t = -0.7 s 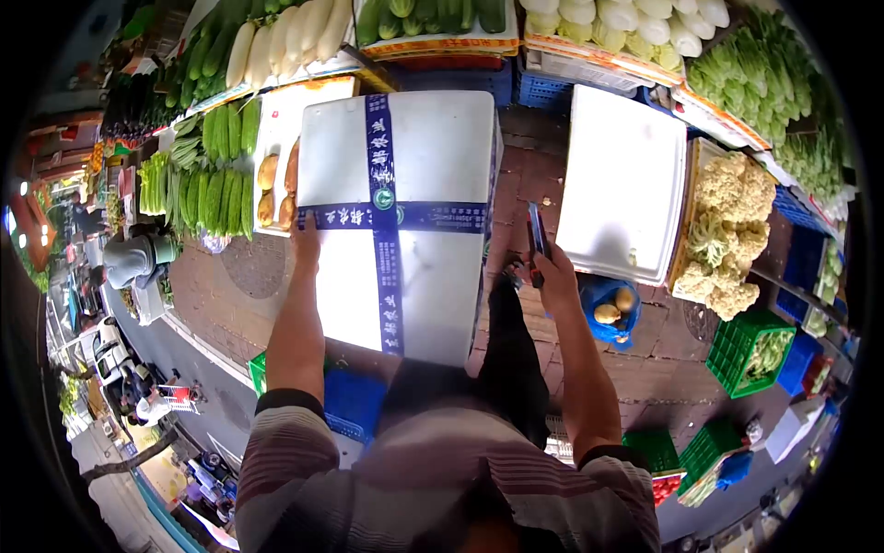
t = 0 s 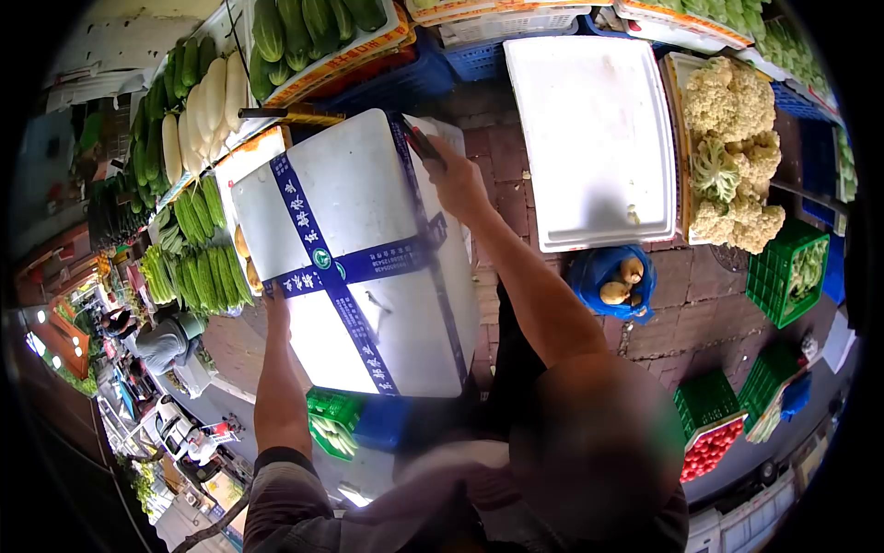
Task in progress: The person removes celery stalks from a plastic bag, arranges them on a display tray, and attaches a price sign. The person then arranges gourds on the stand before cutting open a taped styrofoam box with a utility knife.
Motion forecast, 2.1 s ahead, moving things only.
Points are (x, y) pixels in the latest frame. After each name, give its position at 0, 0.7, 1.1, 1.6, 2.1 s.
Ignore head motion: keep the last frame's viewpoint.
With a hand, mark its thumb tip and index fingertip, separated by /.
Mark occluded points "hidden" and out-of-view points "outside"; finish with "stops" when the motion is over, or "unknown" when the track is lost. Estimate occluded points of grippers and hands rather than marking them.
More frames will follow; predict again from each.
utility knife: (423, 144) (474, 336) (482, 382) (443, 416) (411, 398)
left hand: (274, 281)/(272, 282) (276, 279)/(276, 277) (278, 298)/(274, 286) (287, 311)/(290, 304) (294, 331)/(292, 314)
right hand: (430, 160)/(432, 138) (479, 344)/(475, 320) (487, 397)/(487, 373) (437, 424)/(443, 409) (404, 402)/(405, 397)

